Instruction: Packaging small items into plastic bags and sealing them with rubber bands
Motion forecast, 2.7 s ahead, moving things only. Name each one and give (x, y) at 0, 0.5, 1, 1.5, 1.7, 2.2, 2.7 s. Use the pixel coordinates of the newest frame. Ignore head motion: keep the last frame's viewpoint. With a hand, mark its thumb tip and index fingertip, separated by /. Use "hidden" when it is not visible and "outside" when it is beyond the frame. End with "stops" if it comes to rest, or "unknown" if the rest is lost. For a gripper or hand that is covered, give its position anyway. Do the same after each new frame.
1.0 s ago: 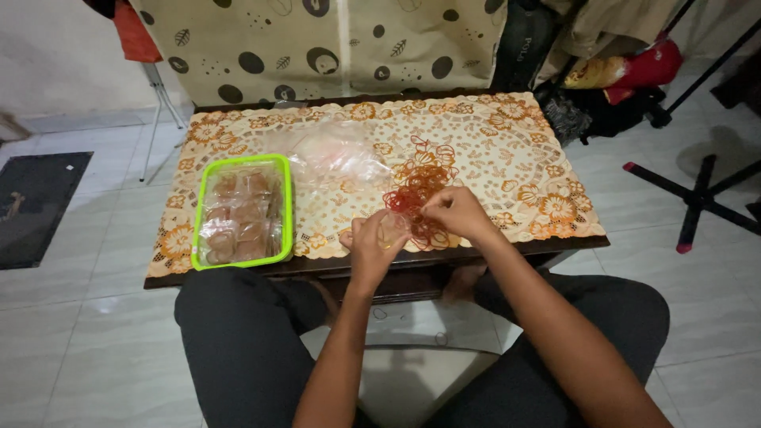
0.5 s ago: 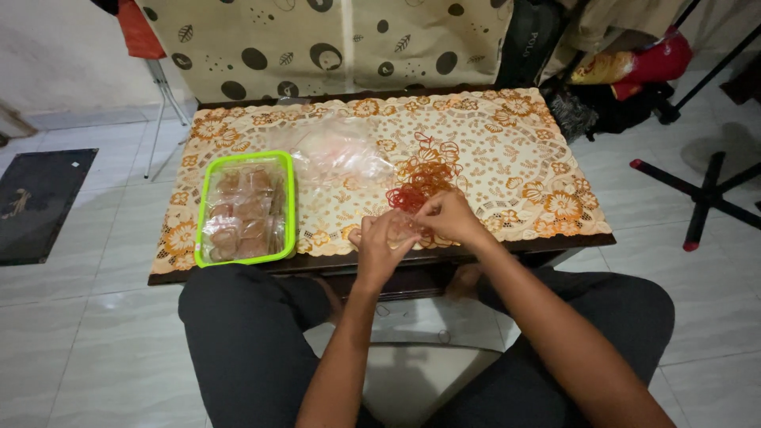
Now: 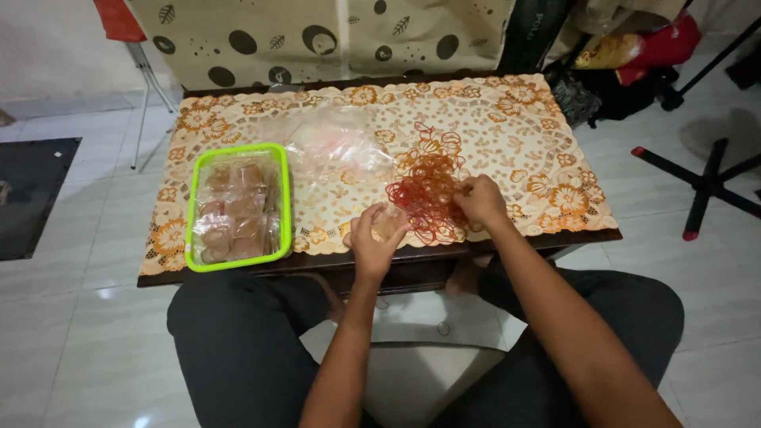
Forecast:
rubber band: hidden (449, 190) (455, 186) (423, 208) (415, 208) (408, 213) hidden
left hand: (413, 228)/(384, 204) (408, 227)/(378, 205) (408, 230)/(380, 206) (419, 236)/(393, 204) (425, 238)/(398, 205) (421, 233)/(394, 204) (419, 236)/(396, 209)
right hand: (450, 198)/(456, 194) (452, 192)/(452, 193) (460, 185)/(454, 183) (432, 206)/(426, 208) (426, 205)/(420, 203) (420, 208)/(414, 205) (424, 202)/(419, 198)

